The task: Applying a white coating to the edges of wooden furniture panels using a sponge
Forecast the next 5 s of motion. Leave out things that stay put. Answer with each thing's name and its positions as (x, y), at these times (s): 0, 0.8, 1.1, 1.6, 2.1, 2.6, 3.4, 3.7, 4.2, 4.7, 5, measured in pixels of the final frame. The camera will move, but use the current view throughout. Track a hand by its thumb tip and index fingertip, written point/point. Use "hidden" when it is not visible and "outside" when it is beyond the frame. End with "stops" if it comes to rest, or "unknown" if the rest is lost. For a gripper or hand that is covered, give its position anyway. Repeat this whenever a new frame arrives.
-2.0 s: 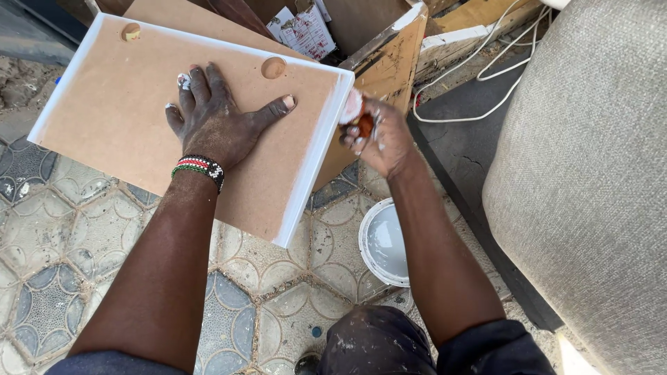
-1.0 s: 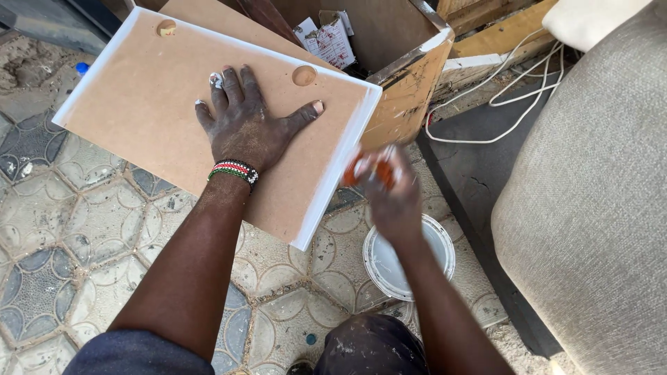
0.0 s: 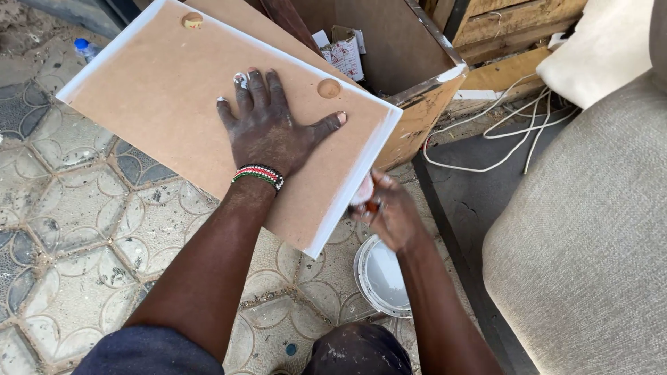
wooden panel with white-coated edges: (231, 120) (235, 126) (271, 154) (281, 174) (286, 182) (247, 165) (302, 215) (299, 205) (288, 220) (283, 239) (263, 249)
orange sponge with white coating: (364, 195) (382, 141) (299, 340) (307, 277) (325, 232) (366, 203) (415, 231) (416, 225) (390, 231) (412, 229) (420, 256)
left hand: (342, 120)/(268, 74) (340, 119)/(264, 79) (351, 133)/(278, 95) (241, 204)/(238, 214) (259, 194)/(261, 195) (189, 139)/(185, 130) (305, 225)/(310, 186) (309, 231)/(313, 199) (301, 246)/(307, 208) (304, 262)/(314, 218) (360, 309)/(343, 329)
right hand: (369, 188)/(348, 172) (380, 143)/(383, 135) (313, 358)/(287, 322) (301, 278)/(309, 272) (316, 232)/(325, 225) (363, 202)/(367, 193) (412, 229)/(414, 219) (422, 226)/(424, 217) (400, 227)/(398, 222) (423, 224)/(413, 217) (416, 255)/(417, 257)

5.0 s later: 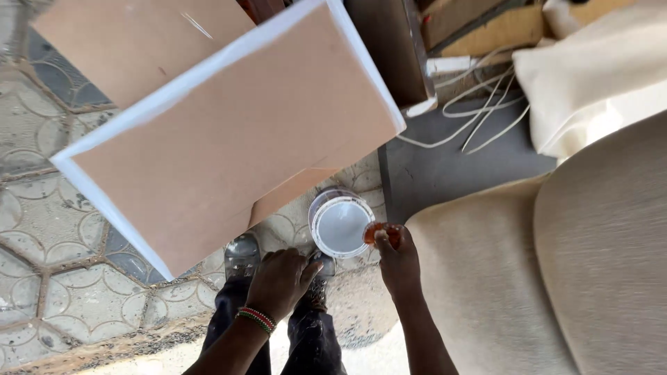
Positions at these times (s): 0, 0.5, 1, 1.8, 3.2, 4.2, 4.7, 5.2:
wooden panel with white-coated edges: (231, 135) (231, 135) (231, 135) (231, 135) (260, 87) (258, 86) (250, 82) (248, 84)
orange sponge with white coating: (380, 235) (353, 204) (351, 206) (341, 217) (363, 195) (386, 171) (378, 173) (384, 162)
left hand: (316, 265)/(299, 274) (315, 241)/(316, 232) (323, 236)/(320, 227) (325, 234)/(322, 214) (365, 85)/(344, 92) (379, 97)/(346, 91) (365, 102)/(340, 91) (357, 102)/(333, 95)
right hand: (378, 237)/(377, 232) (348, 206)/(351, 205) (356, 205)/(349, 209) (348, 211)/(345, 214) (372, 203)/(375, 181) (387, 170)/(390, 166) (381, 172)/(384, 167) (387, 161)/(394, 154)

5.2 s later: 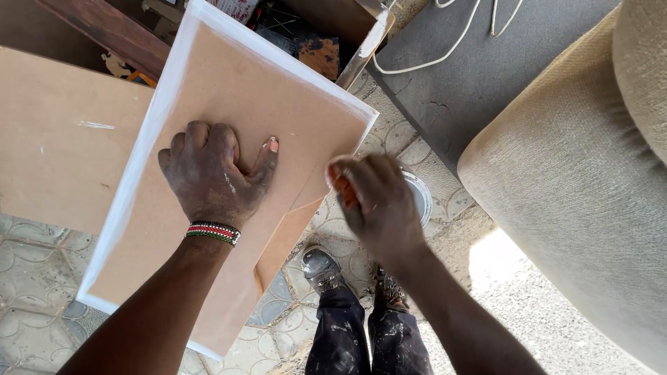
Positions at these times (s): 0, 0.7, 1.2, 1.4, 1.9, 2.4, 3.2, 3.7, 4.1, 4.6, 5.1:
orange sponge with white coating: (340, 183) (405, 93) (336, 223) (396, 123) (376, 117) (372, 112) (378, 179) (380, 135) (331, 201) (368, 137) (342, 207)
left hand: (272, 140)/(235, 163) (269, 142)/(232, 167) (266, 137)/(231, 163) (266, 137)/(232, 163) (260, 138)/(230, 167) (254, 131)/(231, 159) (248, 132)/(229, 157) stops
right hand: (345, 177)/(342, 168) (396, 97)/(400, 89) (335, 223)/(339, 216) (387, 134)/(402, 127) (381, 123)/(374, 108) (382, 115)/(376, 100) (376, 178)/(379, 177) (389, 145)/(384, 125) (333, 189)/(323, 184) (367, 135)/(357, 123) (344, 201)/(355, 192)

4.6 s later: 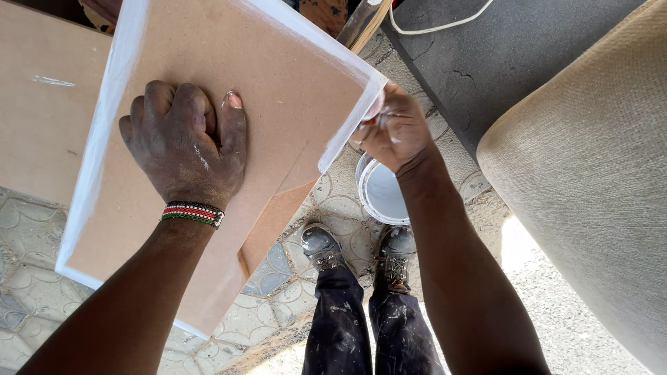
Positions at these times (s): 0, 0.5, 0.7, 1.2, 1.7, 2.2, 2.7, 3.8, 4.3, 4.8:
orange sponge with white coating: (372, 107) (338, 185) (365, 154) (312, 184) (361, 153) (350, 155) (377, 88) (309, 206) (279, 246) (259, 274)
left hand: (228, 95)/(209, 125) (230, 93)/(210, 120) (235, 96)/(211, 126) (235, 96)/(209, 123) (247, 99)/(209, 127) (263, 95)/(210, 110) (252, 86)/(208, 109) (238, 87)/(205, 110) (241, 93)/(207, 115) (243, 93)/(210, 115)
right hand: (372, 105)/(360, 89) (340, 180)/(353, 170) (366, 149)/(374, 144) (323, 168)/(314, 164) (351, 156)/(366, 150) (342, 156)/(354, 154) (396, 81)/(387, 67) (306, 203)/(313, 203) (285, 234)/(284, 228) (266, 275)/(259, 265)

